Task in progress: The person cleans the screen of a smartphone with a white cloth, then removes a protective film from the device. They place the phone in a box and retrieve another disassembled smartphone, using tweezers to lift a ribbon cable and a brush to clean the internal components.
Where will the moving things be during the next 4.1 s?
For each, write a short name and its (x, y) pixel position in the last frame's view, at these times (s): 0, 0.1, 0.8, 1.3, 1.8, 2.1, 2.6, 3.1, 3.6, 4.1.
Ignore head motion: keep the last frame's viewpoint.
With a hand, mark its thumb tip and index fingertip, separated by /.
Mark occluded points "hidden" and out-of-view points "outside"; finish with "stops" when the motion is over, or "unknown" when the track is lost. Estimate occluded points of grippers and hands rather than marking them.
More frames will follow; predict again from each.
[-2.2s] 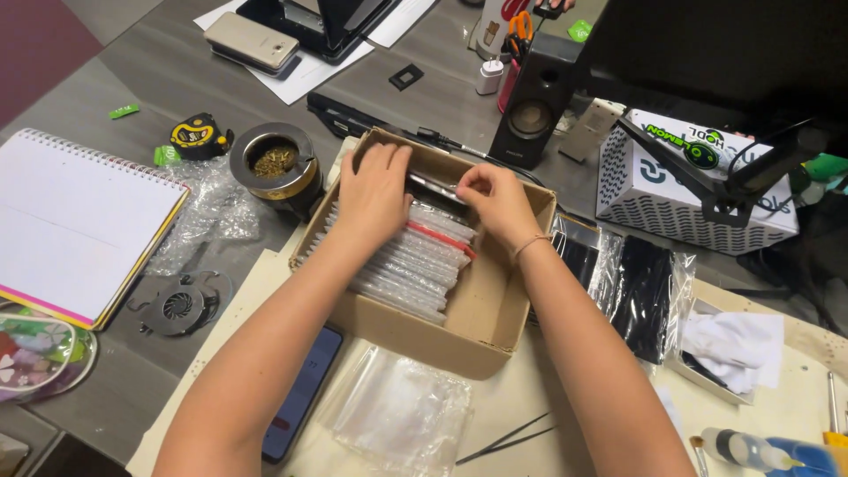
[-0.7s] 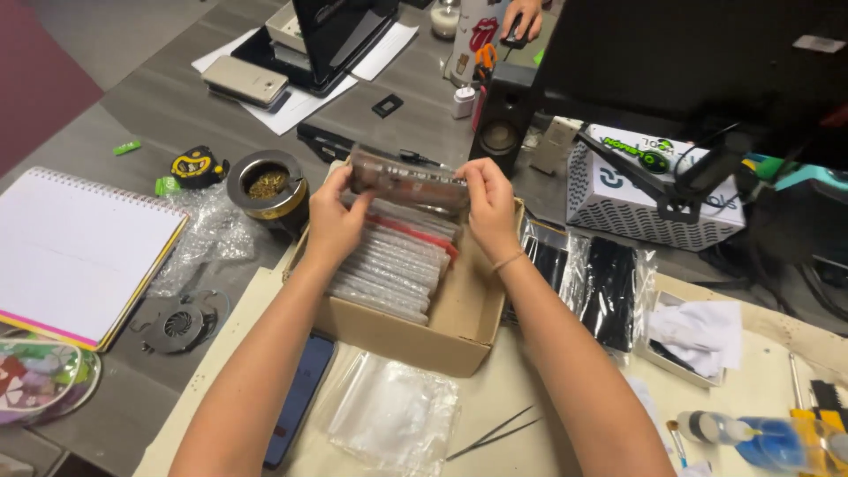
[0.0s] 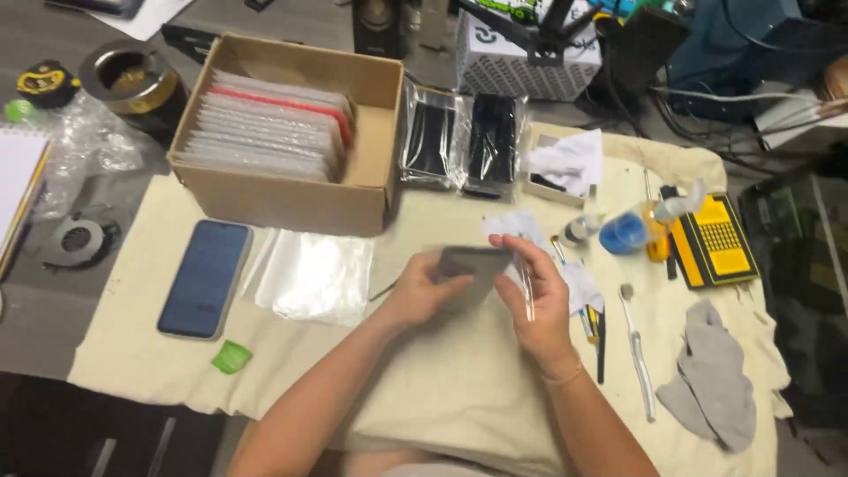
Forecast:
smartphone screen assembly with orange ribbon cable: (473, 272) (486, 298) (499, 292) (504, 281) (525, 294) (556, 291) (515, 317) (490, 318) (497, 307) (504, 299)
clear plastic sleeve: (488, 281) (493, 319) (499, 311) (492, 295) (470, 295) (406, 273) (410, 261) stops
left hand: (472, 282)/(474, 267) (494, 308)/(497, 295) (487, 307)/(490, 288) (464, 316)/(457, 259) (404, 279)/(404, 255) (344, 259)/(319, 218) (463, 330)/(471, 321) (454, 335)/(455, 335) (465, 324)/(464, 323) (473, 318)/(472, 302)
right hand: (492, 275)/(506, 240) (506, 294)/(507, 270) (489, 313)/(488, 298) (545, 271)/(538, 251) (584, 290)/(574, 282) (607, 300)/(604, 292) (556, 305)/(552, 291) (539, 331)/(535, 338) (590, 299)/(599, 282) (582, 311)/(602, 302)

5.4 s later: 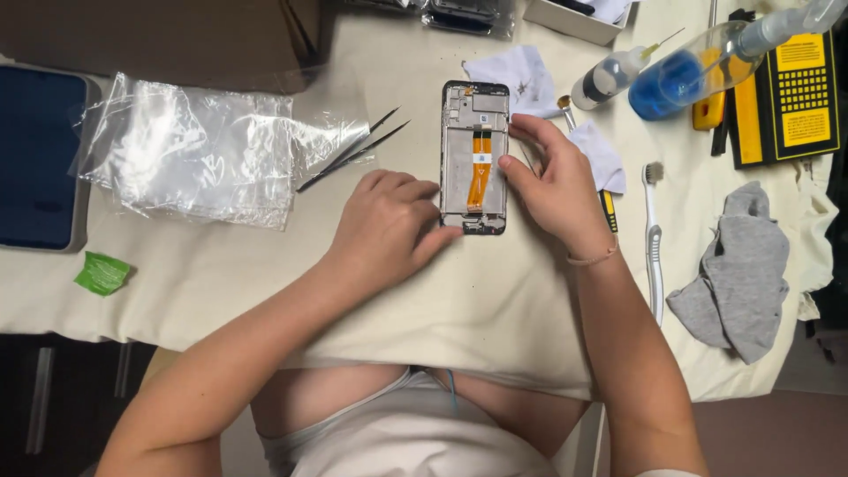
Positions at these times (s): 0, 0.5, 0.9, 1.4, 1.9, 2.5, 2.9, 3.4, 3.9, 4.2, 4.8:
black straight tweezers: (352, 152) (391, 114) (392, 98) (405, 73) (425, 139) (432, 129) (443, 136) (453, 135) stops
black fine-tipped tweezers: hidden (538, 176) (524, 212) (523, 156) (519, 150) (526, 156) (533, 154) (528, 155) (499, 175) (492, 176) (488, 175)
left hand: (454, 220)/(430, 212) (379, 134)/(372, 123) (377, 123)/(381, 105) (387, 108)/(392, 98) (422, 156)/(410, 164) (425, 148)/(415, 158) (431, 153)/(420, 165) (449, 158)/(425, 157) (449, 162)/(417, 170) (447, 164)/(415, 177) (447, 164)/(416, 177)
right hand: (500, 159)/(515, 119) (514, 176)/(508, 159) (491, 208)/(492, 167) (534, 158)/(515, 148) (503, 147)/(493, 140) (502, 152)/(509, 158) (501, 148)/(517, 179) (507, 149)/(516, 175) (503, 165)/(493, 161) stops

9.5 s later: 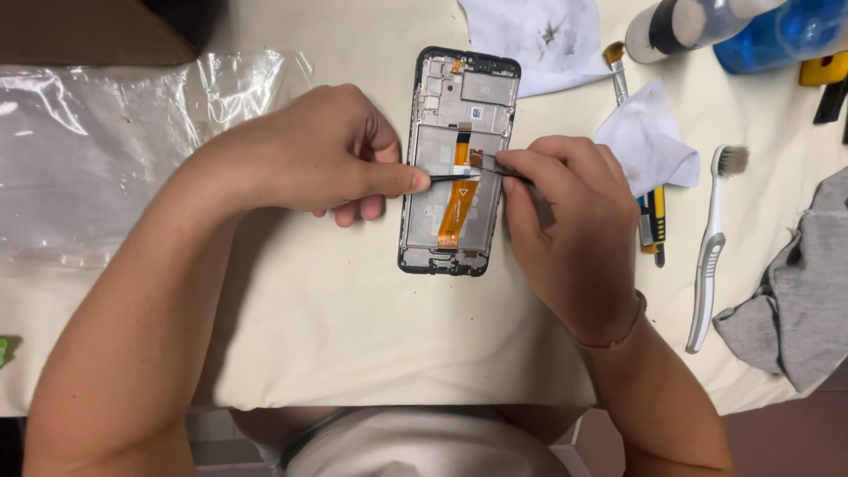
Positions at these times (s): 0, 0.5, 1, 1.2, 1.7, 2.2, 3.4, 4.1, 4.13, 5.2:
black straight tweezers: (441, 178) (427, 176) (425, 182) (427, 185) (420, 159) (428, 152) (427, 161) stops
black fine-tipped tweezers: (519, 179) (525, 184) (530, 164) (516, 156) (536, 157) (535, 159) (533, 181) (532, 182) (532, 182) (523, 183)
left hand: (428, 183)/(378, 209) (417, 179)/(362, 209) (401, 194)/(373, 208) (402, 196)/(375, 210) (398, 163)/(373, 189) (406, 160)/(381, 190) (410, 171)/(356, 175) stops
right hand: (522, 177)/(503, 160) (515, 155)/(495, 143) (505, 152)/(488, 137) (493, 146)/(477, 135) (496, 150)/(512, 174) (498, 148)/(518, 185) (494, 171)/(482, 172) (494, 170)/(479, 174) (494, 170)/(479, 174) (484, 171)/(469, 172)

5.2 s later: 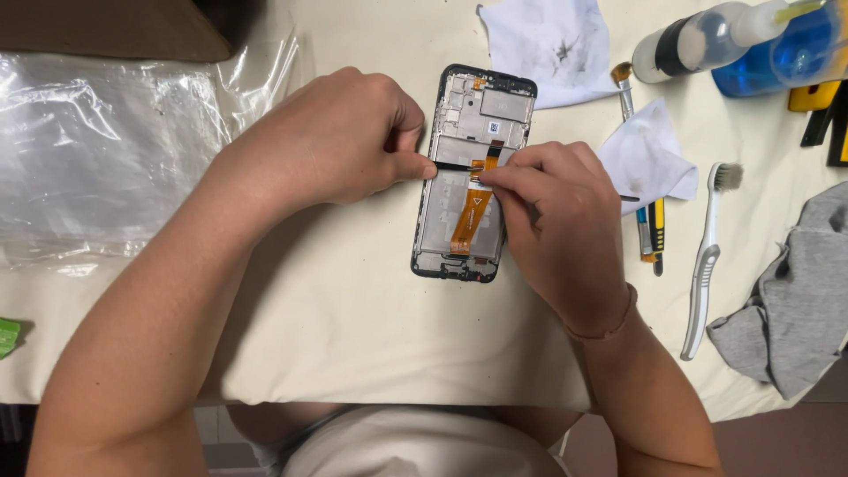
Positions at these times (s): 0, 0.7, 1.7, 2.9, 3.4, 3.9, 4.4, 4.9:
black fine-tipped tweezers: (537, 189) (543, 193) (539, 193) (577, 208) (570, 208) (522, 265) (527, 266) (543, 262)
left hand: (429, 176)/(380, 178) (429, 174)/(381, 178) (428, 175)/(381, 179) (430, 166)/(376, 176) (434, 156)/(389, 175) stops
right hand: (500, 177)/(485, 178) (507, 178)/(495, 184) (508, 180)/(495, 182) (551, 206)/(545, 181) (544, 206)/(535, 180) (514, 264)/(507, 262) (526, 265)/(509, 272) (527, 259)/(508, 266)

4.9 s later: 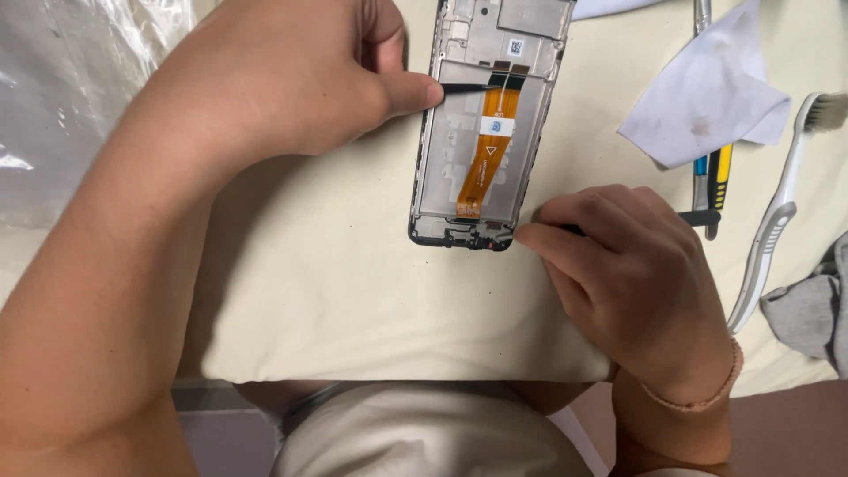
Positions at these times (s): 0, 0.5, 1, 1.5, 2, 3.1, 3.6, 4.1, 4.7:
black straight tweezers: (454, 89) (457, 88) (456, 83) (448, 72) (447, 71) (452, 77) (457, 118) outside outside
black fine-tipped tweezers: (570, 231) (566, 230) (623, 29) outside outside outside (702, 175) (694, 275) (694, 275)
left hand: (434, 93)/(377, 116) (437, 94)/(374, 117) (434, 96)/(379, 125) (434, 95)/(371, 120) (434, 94)/(368, 119) (435, 100)/(370, 122) (434, 121)/(384, 144) (337, 6)/(286, 22) (433, 257)/(436, 11)
right hand: (550, 227)/(525, 236) (546, 232)/(522, 235) (569, 56)/(565, 36) outside outside outside (617, 132)/(628, 102) (700, 77)/outside outside

